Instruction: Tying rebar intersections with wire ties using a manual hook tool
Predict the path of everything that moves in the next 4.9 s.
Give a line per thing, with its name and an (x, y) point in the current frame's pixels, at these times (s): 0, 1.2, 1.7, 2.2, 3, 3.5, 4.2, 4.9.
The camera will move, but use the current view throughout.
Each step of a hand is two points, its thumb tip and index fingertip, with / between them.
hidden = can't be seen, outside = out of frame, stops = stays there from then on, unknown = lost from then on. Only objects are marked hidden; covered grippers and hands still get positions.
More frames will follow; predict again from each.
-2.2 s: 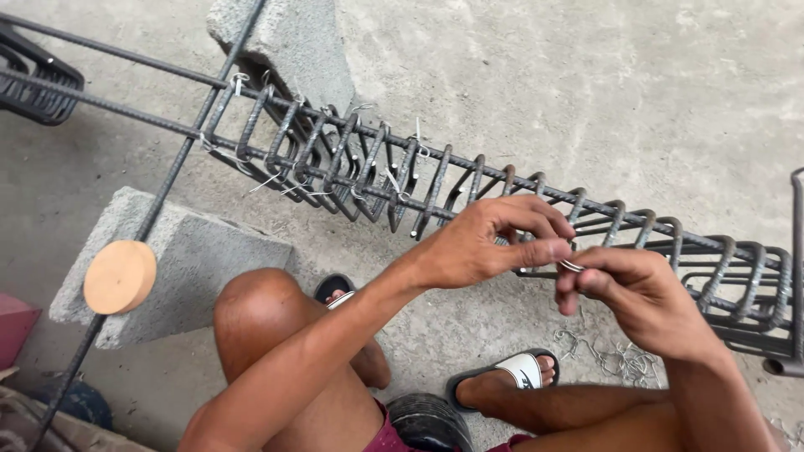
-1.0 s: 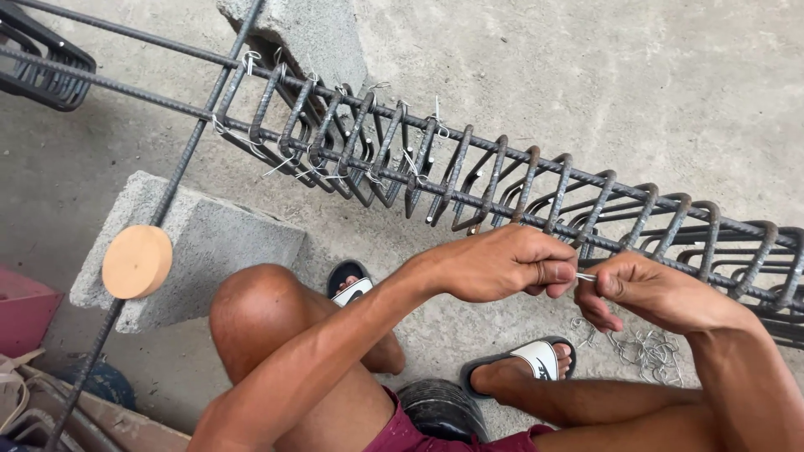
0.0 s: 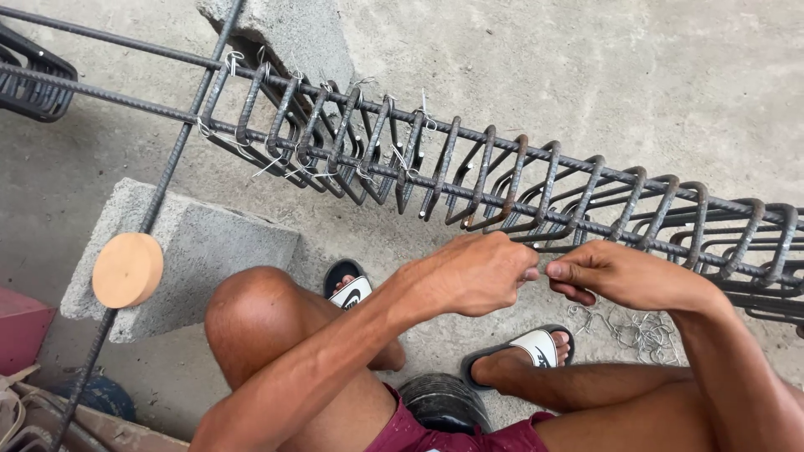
thin silver tie wire: (543, 272) (545, 263) (545, 261) (529, 258) (531, 249) (522, 247) (534, 247) (557, 238)
left hand: (515, 279)/(509, 289) (540, 256)/(485, 279) (528, 259)/(497, 286) (520, 254)/(495, 287) (477, 192)/(449, 191) (369, 191)/(396, 167) (527, 238)/(506, 261) (537, 232)/(495, 257)
right hand: (550, 268)/(590, 304) (563, 265)/(591, 303) (564, 263)/(574, 296) (538, 262)/(558, 282) (551, 260)/(564, 287) (542, 255)/(567, 292) (544, 252)/(571, 286) (579, 248)/(572, 264)

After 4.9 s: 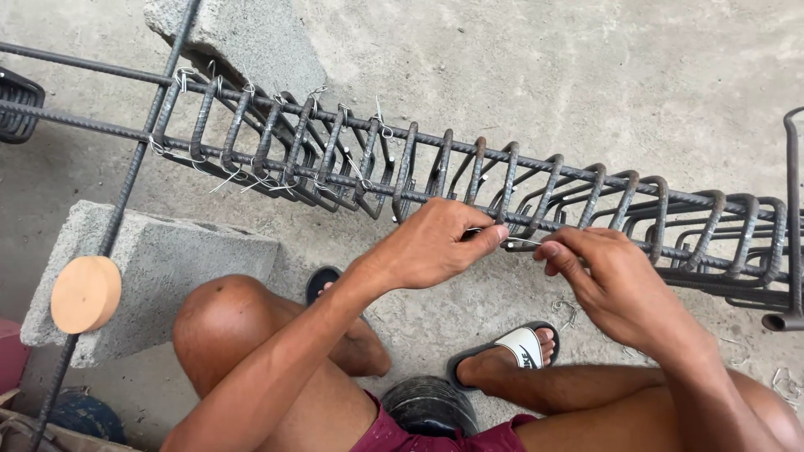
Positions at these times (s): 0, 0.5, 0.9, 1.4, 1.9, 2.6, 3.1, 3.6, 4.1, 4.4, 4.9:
thin silver tie wire: (523, 240) (516, 228) (514, 230) (493, 256) (499, 243) (515, 223) (512, 220) (506, 230) (504, 233) (508, 228) (495, 192)
left hand: (501, 235)/(461, 262) (513, 212)/(470, 252) (501, 214)/(480, 249) (475, 237)/(446, 262) (484, 226)/(451, 256) (499, 218)/(490, 246) (491, 206)/(473, 244) (487, 217)/(474, 247) (492, 216)/(463, 247) (493, 206)/(457, 243) (445, 147)/(447, 164)
right hand: (545, 249)/(541, 264) (533, 248)/(527, 216) (550, 250)/(528, 224) (529, 277)/(510, 258) (511, 254)/(514, 239) (531, 214)/(549, 233) (539, 230)/(536, 202) (552, 249)/(527, 236) (533, 258)/(524, 241) (539, 251)/(534, 230) (544, 235)/(545, 236)

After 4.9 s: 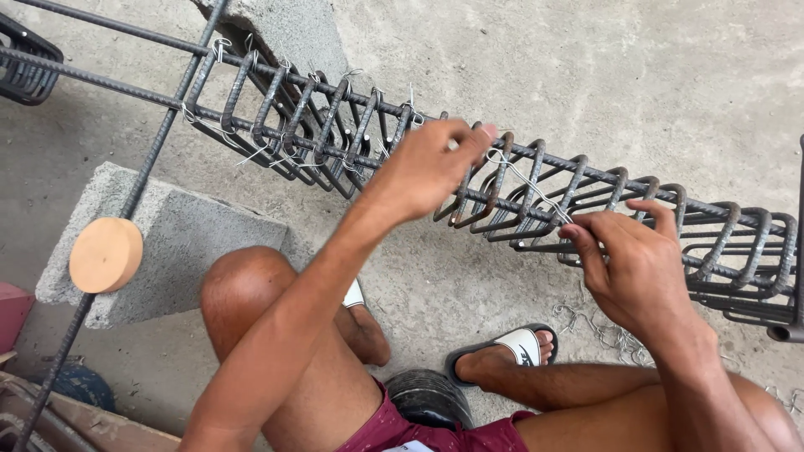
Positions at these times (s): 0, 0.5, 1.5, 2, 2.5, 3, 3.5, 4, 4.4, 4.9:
thin silver tie wire: (528, 183) (475, 173) (444, 141) (440, 136) (443, 134) (447, 133) (448, 138) hidden hidden hidden
left hand: (489, 133)/(482, 153) (429, 83)/(426, 88) (416, 113)/(423, 122) (413, 111)/(424, 115) (438, 85)/(450, 84) (454, 104)/(440, 114) (434, 95)/(440, 112) (451, 98)/(445, 120) (481, 125)/(452, 139) (457, 143)/(446, 148)
right hand: (571, 230)/(571, 231) (502, 193)/(518, 212) (457, 153)/(475, 174) (451, 154)/(472, 171) (457, 147)/(477, 170) (453, 136)/(475, 153) (461, 146)/(472, 143) (462, 138)/(467, 118) (484, 131)/(468, 123) (460, 135)/(464, 130)

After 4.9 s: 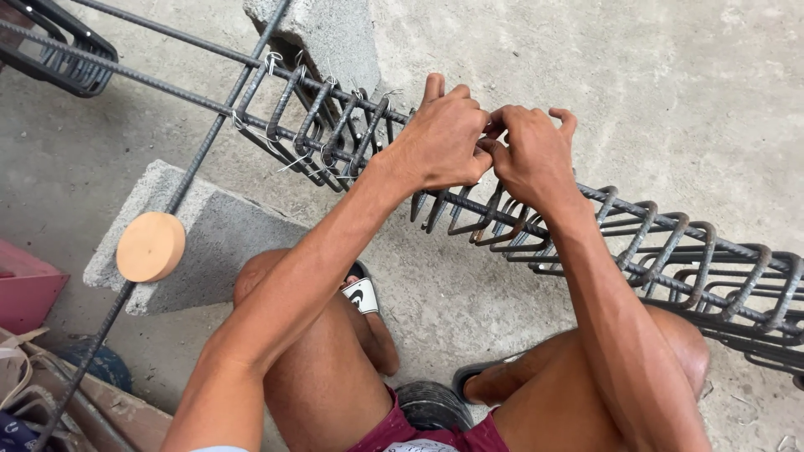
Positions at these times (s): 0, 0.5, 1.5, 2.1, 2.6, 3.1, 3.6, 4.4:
thin silver tie wire: hidden (481, 125) (473, 131) (487, 128) (485, 129) (489, 129) (496, 117) (494, 121)
left hand: (482, 149)/(470, 154) (488, 147)/(473, 137) (486, 142)/(474, 135) (494, 147)/(481, 139) (496, 144)/(481, 138) (497, 152)/(477, 138) (499, 136)/(496, 100) (503, 138)/(489, 127)
right hand: (485, 142)/(489, 138) (482, 144)/(489, 109) (468, 178)/(459, 168) (490, 173)/(469, 169) (494, 177)/(476, 173) (548, 151)/(531, 144) (503, 128)/(500, 107) (505, 122)/(501, 120)

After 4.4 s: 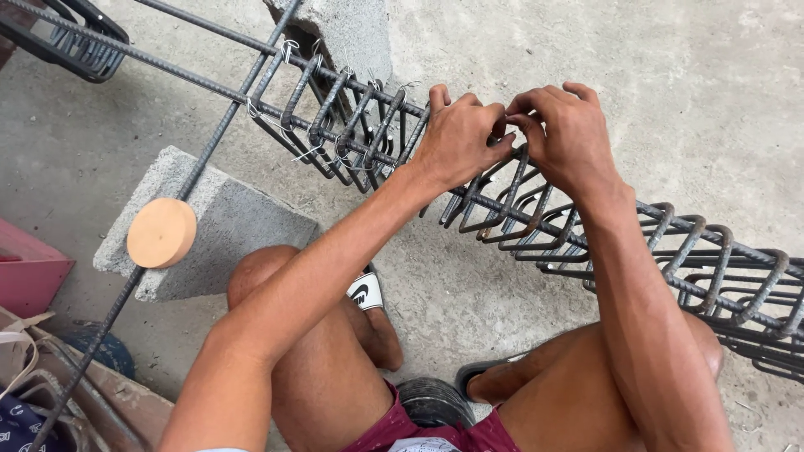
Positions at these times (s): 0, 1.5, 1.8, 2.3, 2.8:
left hand: (514, 137)/(500, 125) (504, 126)/(494, 127) (503, 124)/(496, 125) (482, 108)/(500, 110) (478, 105)/(491, 110)
right hand: (518, 120)/(514, 118) (476, 172)/(511, 117) (474, 173)/(511, 123) (472, 169)/(511, 130) (475, 169)/(506, 140)

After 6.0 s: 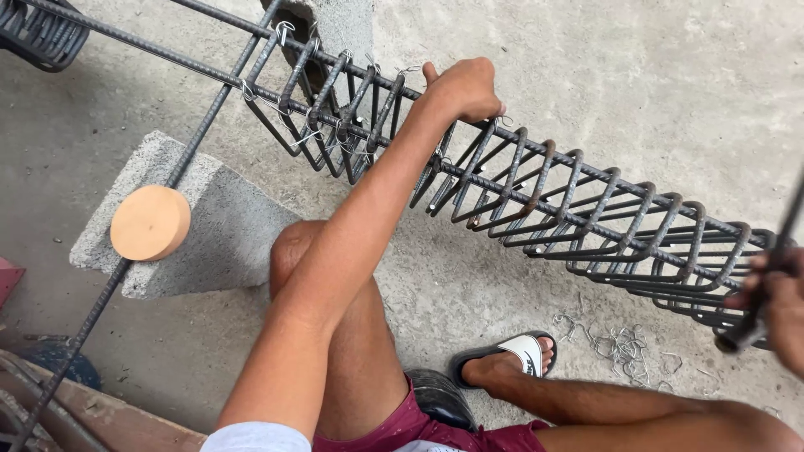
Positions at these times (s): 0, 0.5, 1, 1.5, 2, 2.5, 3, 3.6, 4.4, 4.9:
steel hook tool with pipe handle: (781, 245) (579, 216) (559, 220) (513, 231) (514, 228) (515, 239) (502, 185) (522, 172) (504, 178) (500, 178)
left hand: (500, 112)/(482, 115) (506, 110)/(491, 118) (482, 106)/(490, 111) (486, 99)/(489, 108) (480, 105)/(485, 110) (487, 108)/(482, 106) (470, 153)/(469, 155) (476, 153)/(471, 151) (479, 156)/(472, 154) (460, 173)/(461, 155)
right hand: (761, 279)/(746, 257) (617, 259)/(607, 216) (564, 281)/(566, 225) (505, 297)/(519, 246) (514, 291)/(520, 243) (515, 295)/(527, 242) (500, 218)/(511, 178) (506, 215)/(520, 175) (501, 217)/(512, 177) (498, 216)/(509, 176)

